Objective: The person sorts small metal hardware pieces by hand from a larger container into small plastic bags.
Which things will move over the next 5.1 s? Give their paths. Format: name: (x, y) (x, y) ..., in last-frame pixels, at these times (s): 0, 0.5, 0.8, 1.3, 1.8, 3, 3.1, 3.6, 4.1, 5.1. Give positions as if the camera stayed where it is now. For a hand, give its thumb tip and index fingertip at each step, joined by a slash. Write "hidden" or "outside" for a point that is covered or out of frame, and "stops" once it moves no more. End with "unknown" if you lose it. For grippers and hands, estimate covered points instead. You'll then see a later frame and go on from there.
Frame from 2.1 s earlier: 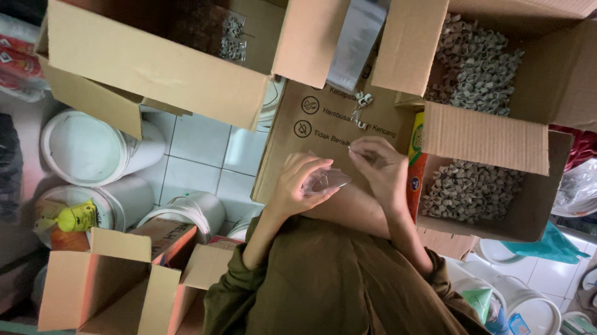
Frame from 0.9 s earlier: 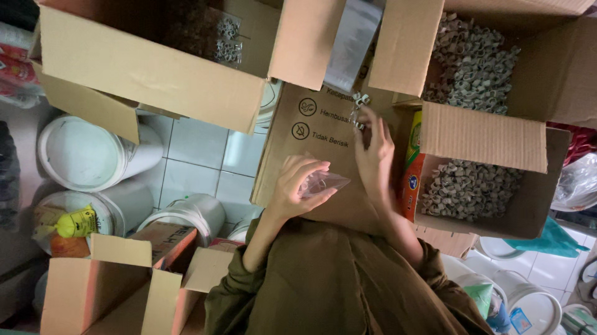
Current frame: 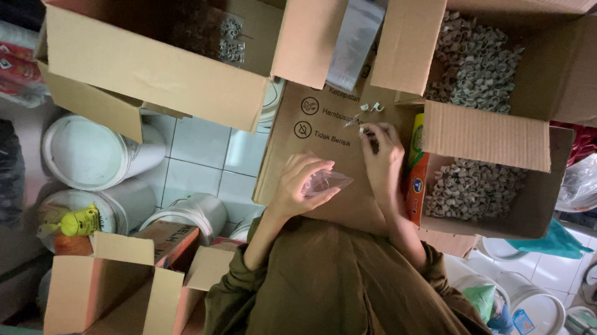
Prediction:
small clear plastic bag: (326, 182) (320, 184) (320, 181) (325, 182) (327, 183) (321, 184) (318, 184) (321, 182) (316, 167) (308, 159)
white cable clip: (362, 130) (338, 184) hidden hidden hidden hidden hidden hidden hidden hidden
white cable clip: (377, 107) (377, 107) (377, 107) (374, 113) (342, 155) (338, 178) (328, 180) hidden hidden hidden
left hand: (336, 188)/(329, 163) (333, 191)/(328, 165) (334, 189)/(327, 164) (337, 188)/(330, 163) (337, 187)/(330, 162) (333, 192)/(326, 165) (331, 193)/(327, 165) (333, 189)/(327, 165) (329, 177)/(326, 149) (302, 163)/(312, 133)
right hand: (363, 135)/(366, 126) (344, 194)/(346, 186) (348, 179)/(347, 167) (372, 128)/(368, 113) (357, 161)/(356, 149) (344, 190)/(345, 182) (338, 197)/(338, 186) (391, 175)/(392, 165) (413, 96)/(404, 67) (436, 101)/(433, 80)

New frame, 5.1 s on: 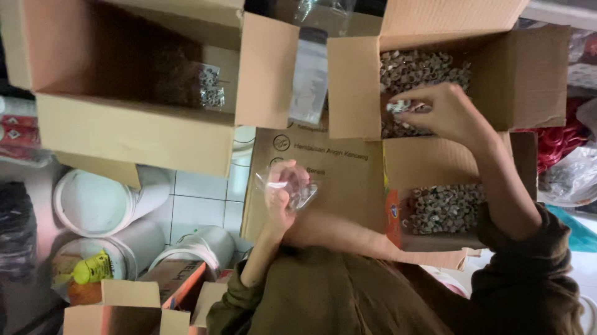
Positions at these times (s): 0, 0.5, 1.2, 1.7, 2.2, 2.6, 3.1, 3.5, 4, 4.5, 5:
small clear plastic bag: (291, 191) (288, 197) (290, 204) (236, 210) (193, 231) (190, 230) (324, 214) (319, 216) (321, 213) (322, 216) (321, 218)
handful of white cable clips: (399, 107) (382, 154) (339, 159) (340, 154) (351, 151) stops
white cable clip: hidden hidden hidden hidden hidden hidden hidden (356, 161) (355, 166) (366, 184) (327, 220)
left hand: (285, 196)/(292, 164) (259, 184)/(287, 158) (258, 184)/(294, 167) (196, 199)/(229, 172) (143, 234)/(174, 199) (151, 241)/(171, 201) (339, 218)/(318, 193) (332, 218)/(310, 196) (334, 217)/(312, 193) (335, 221)/(313, 196) (332, 223)/(312, 197)
right hand: (403, 117)/(397, 98) (385, 160)/(379, 141) (336, 167)/(337, 145) (315, 177)/(319, 145) (311, 168)/(307, 145) (353, 169)/(354, 151) (356, 166)/(358, 161) (355, 166)/(356, 156) (356, 167)/(357, 161) (375, 190)/(370, 182) (334, 221)/(335, 212)

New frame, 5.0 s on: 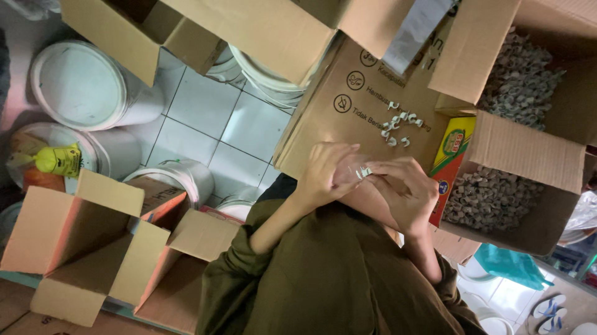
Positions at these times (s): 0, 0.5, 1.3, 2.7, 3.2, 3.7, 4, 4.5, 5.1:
small clear plastic bag: (352, 171) (350, 169) (350, 176) (343, 164) (339, 164) (338, 163) (336, 163) (342, 161) (343, 162)
white cable clip: (405, 142) (405, 142) (405, 142) (393, 160) (350, 162) (343, 160) (348, 163) hidden hidden
left hand: (360, 181)/(353, 146) (361, 180)/(354, 147) (364, 187)/(355, 153) (358, 173)/(339, 133) (353, 173)/(341, 133) (352, 175)/(342, 135) (350, 175)/(340, 133) (350, 171)/(340, 131) (348, 170)/(349, 133)
right hand: (370, 175)/(378, 165) (376, 166)/(378, 161) (373, 183)/(369, 170) (399, 163)/(399, 155) (360, 173)/(360, 159) (358, 179)/(353, 162) (359, 180)/(352, 164) (374, 172)/(373, 160) (352, 182)/(341, 166)

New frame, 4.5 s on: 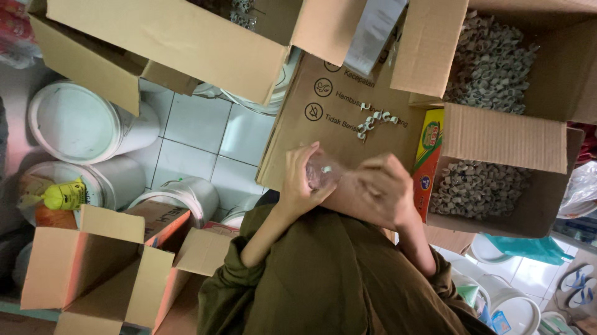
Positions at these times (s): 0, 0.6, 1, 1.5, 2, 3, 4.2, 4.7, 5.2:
small clear plastic bag: (323, 172) (322, 173) (331, 174) (335, 175) (330, 174) (328, 174) (333, 170) (338, 182) (342, 182)
left hand: (333, 180)/(315, 144) (331, 179)/(323, 144) (337, 185)/(339, 145) (347, 184)/(334, 140) (339, 182)/(328, 138) (335, 179)/(329, 138) (326, 166)/(341, 153) (342, 200)/(340, 150) (347, 187)/(342, 157)
right hand: (354, 180)/(351, 169) (333, 192)/(319, 179) (337, 188)/(331, 180) (354, 183)/(353, 174) (343, 180)/(343, 167) (351, 182)/(348, 168) (352, 178)/(348, 167) (352, 182)/(352, 174) (359, 144)/(364, 133)

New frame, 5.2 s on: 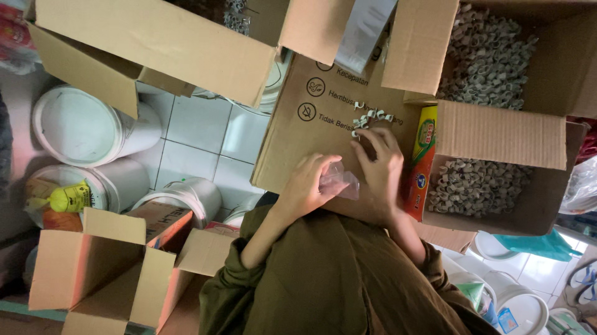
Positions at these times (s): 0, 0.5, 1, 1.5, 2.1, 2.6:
small clear plastic bag: (339, 181) (334, 178) (338, 177) (336, 181) (339, 220) (330, 219)
white cable clip: (355, 134) (366, 166) (351, 181) hidden hidden hidden
left hand: (344, 186)/(337, 156) (338, 183)/(335, 154) (340, 182)/(336, 155) (344, 186)/(340, 159) (339, 234)/(335, 211) (320, 235)/(320, 222)
right hand: (355, 143)/(360, 131) (364, 167)/(366, 158) (360, 192)/(360, 183) (357, 199)/(357, 177) (359, 213)/(361, 205) (336, 213)/(335, 210)

